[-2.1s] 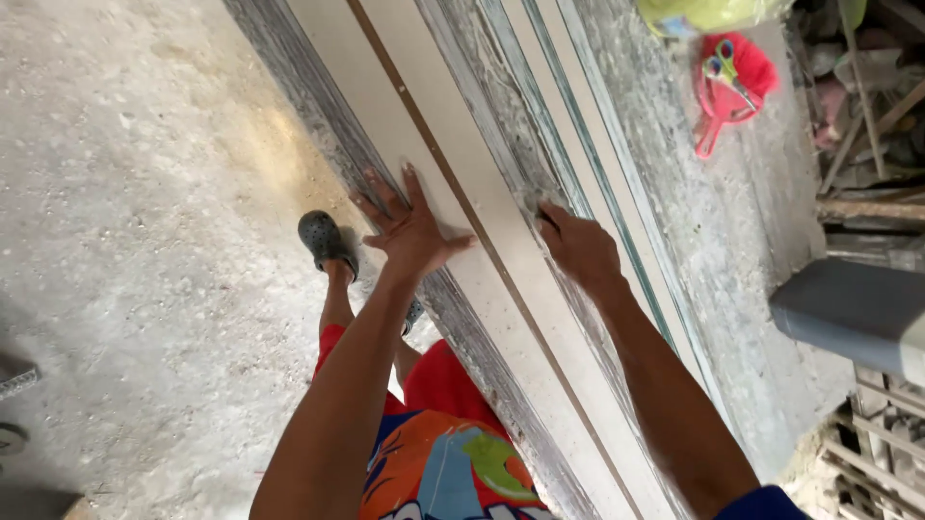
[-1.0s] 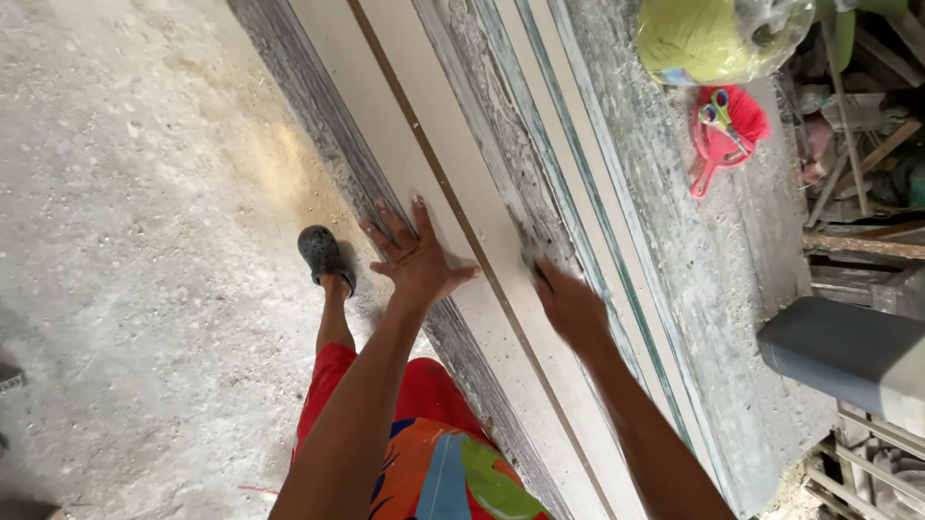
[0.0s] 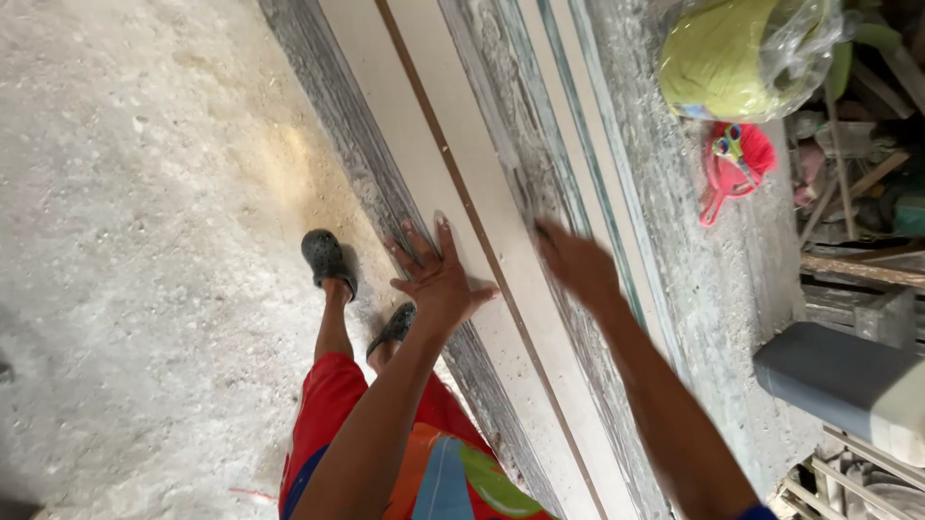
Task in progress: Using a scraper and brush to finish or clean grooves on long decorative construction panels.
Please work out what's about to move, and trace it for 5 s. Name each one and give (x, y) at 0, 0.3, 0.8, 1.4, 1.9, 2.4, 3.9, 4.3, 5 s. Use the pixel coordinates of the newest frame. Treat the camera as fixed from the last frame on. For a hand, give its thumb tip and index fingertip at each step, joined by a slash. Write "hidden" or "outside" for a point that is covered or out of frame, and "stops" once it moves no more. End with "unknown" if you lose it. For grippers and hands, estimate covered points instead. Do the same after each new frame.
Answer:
small dark-handled metal scraper: (541, 231) (528, 219) (521, 222) (510, 133) (508, 126) (515, 131) (498, 145) (508, 167) (473, 25)
left hand: (502, 293)/(437, 220) (502, 294)/(435, 224) (497, 300)/(439, 227) (441, 138)/(362, 40) (438, 139)/(363, 47) (440, 136)/(363, 44) (442, 133)/(367, 45) (448, 138)/(375, 60) (443, 138)/(376, 59)
right hand: (540, 239)/(542, 221) (524, 226)/(531, 209) (518, 229)/(525, 209) (504, 137)/(511, 123) (499, 130)/(507, 118) (508, 136)/(515, 123) (493, 153)/(501, 141) (492, 131)/(500, 118) (466, 24)/(475, 17)

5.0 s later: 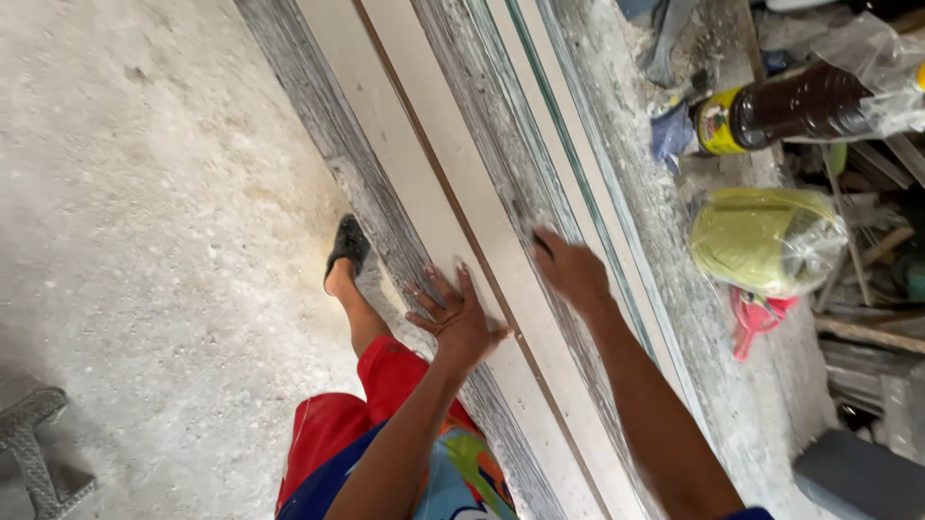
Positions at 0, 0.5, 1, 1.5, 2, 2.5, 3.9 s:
small dark-handled metal scraper: (539, 241) (549, 266) (560, 310) (482, 140) (447, 31) outside (483, 92)
left hand: (517, 330)/(458, 266) (512, 330)/(460, 266) (466, 332)/(460, 269) (379, 140)/(349, 71) outside outside outside
right hand: (536, 247)/(539, 229) (543, 278)/(548, 257) (555, 316)/(561, 299) (477, 144)/(484, 131) (433, 27)/(447, 26) outside/(448, 2) (479, 99)/(485, 107)

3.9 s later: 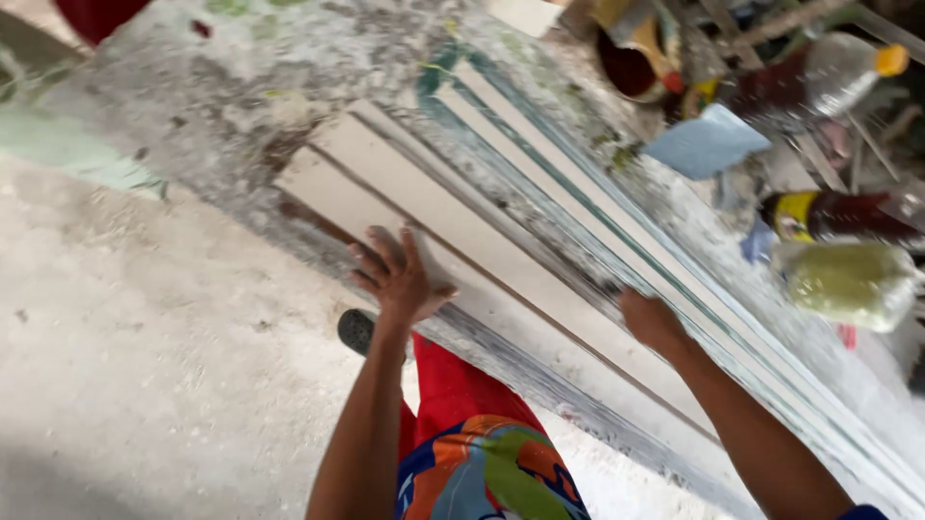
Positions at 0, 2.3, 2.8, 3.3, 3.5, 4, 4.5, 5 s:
small dark-handled metal scraper: (622, 296) (675, 492) outside (807, 487) (844, 500) (858, 502) (851, 490) (846, 483)
right hand: (626, 308)/(627, 305) (667, 496)/(662, 496) outside (806, 508)/(811, 492) outside/(846, 504) (866, 515)/(851, 496) (865, 509)/(847, 487) (855, 496)/(850, 482)

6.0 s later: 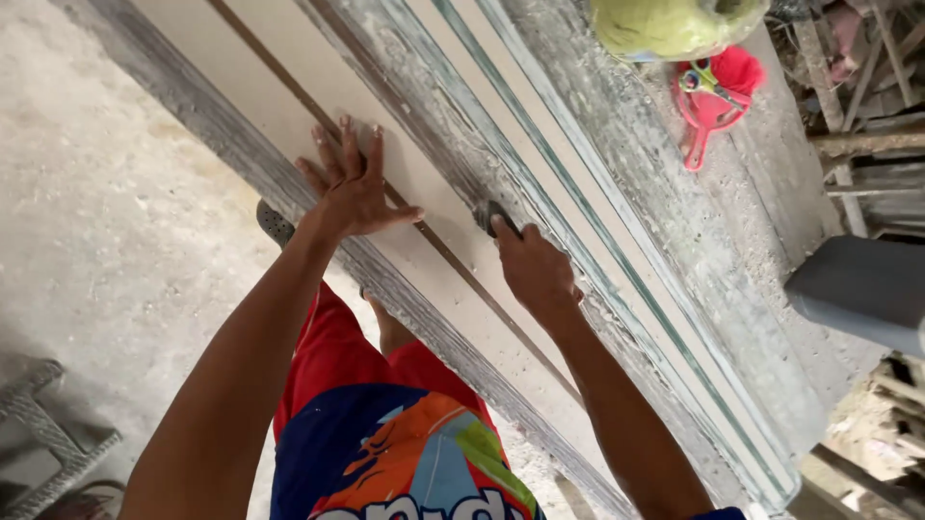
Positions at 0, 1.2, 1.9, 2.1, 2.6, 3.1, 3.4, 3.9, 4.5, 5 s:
small dark-handled metal scraper: (496, 220) (444, 161) (379, 90) (327, 30) (311, 12) outside (311, 1) outside outside outside
left hand: (423, 220)/(377, 134) (380, 182)/(327, 105) (266, 63)/outside (258, 73)/outside (257, 75)/outside (259, 73)/outside (265, 70)/outside (270, 71)/outside (269, 71)/outside (241, 63)/outside
right hand: (509, 261)/(505, 233) (445, 175)/(445, 152) (388, 112)/(396, 96) (340, 55)/(349, 37) (325, 47)/(333, 27) outside (310, 17)/(322, 3) outside outside outside

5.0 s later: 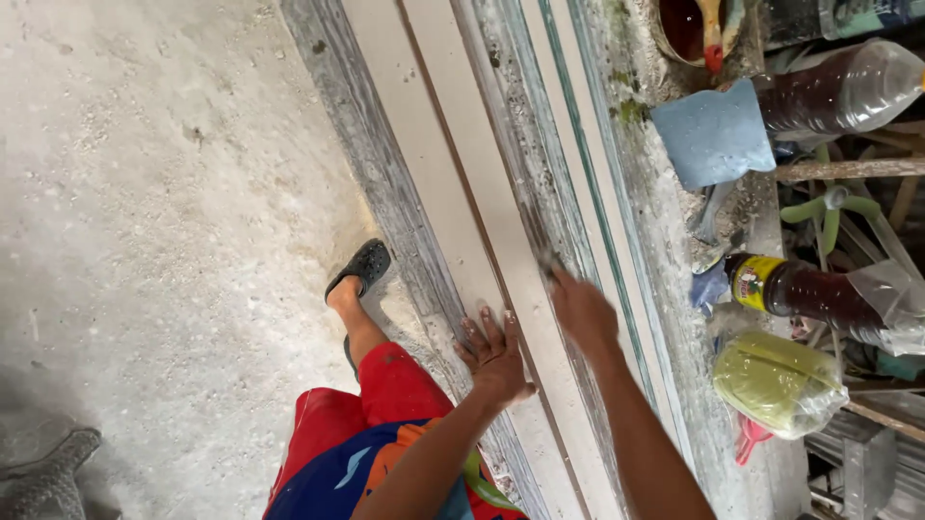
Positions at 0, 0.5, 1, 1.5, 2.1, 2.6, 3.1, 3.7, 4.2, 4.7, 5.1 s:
small dark-handled metal scraper: (552, 267) (550, 271) (566, 289) (509, 158) (511, 175) (499, 129) (485, 89) (498, 121) (474, 57) outside outside
left hand: (535, 388)/(502, 314) (459, 217)/(423, 159) (448, 145)/(387, 40) (448, 145)/(388, 46) (443, 145)/(388, 49) (442, 148)/(388, 56) stops
right hand: (552, 285)/(554, 270) (547, 279)/(551, 263) (564, 285)/(565, 270) (512, 167)/(515, 154) (510, 185)/(515, 172) (503, 138)/(506, 132) (490, 103)/(495, 93) (496, 127)/(498, 117) (477, 69)/(481, 57) (466, 7)/outside outside

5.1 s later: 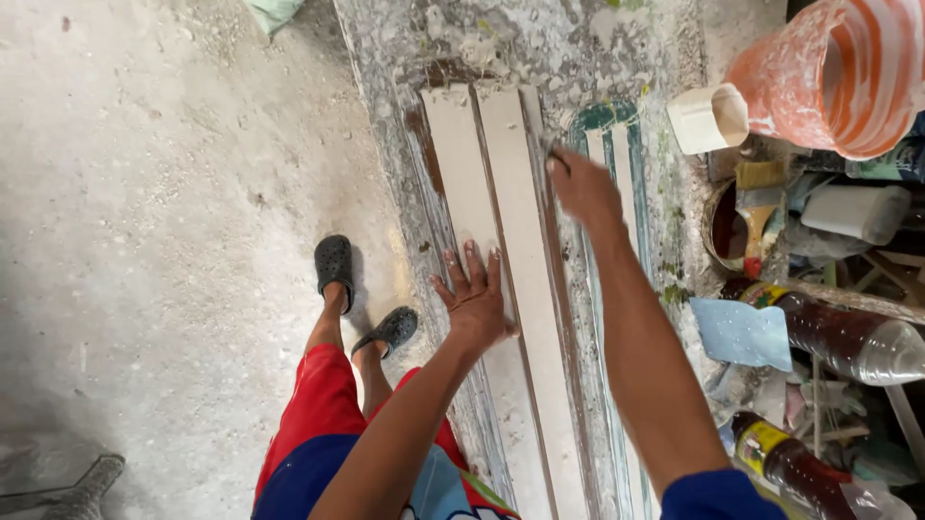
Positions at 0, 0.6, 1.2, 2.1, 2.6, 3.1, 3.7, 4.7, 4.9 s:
small dark-handled metal scraper: (552, 150) (546, 131) (545, 141) (539, 121) (531, 107) (532, 120) (538, 187) (525, 173) (542, 256)
right hand: (554, 179)/(558, 165) (550, 161)/(554, 148) (548, 150)/(548, 135) (541, 128)/(544, 121) (532, 139)/(536, 126) (532, 149)/(536, 137) (535, 206)/(540, 188) (525, 206)/(531, 188) (534, 266)/(542, 247)

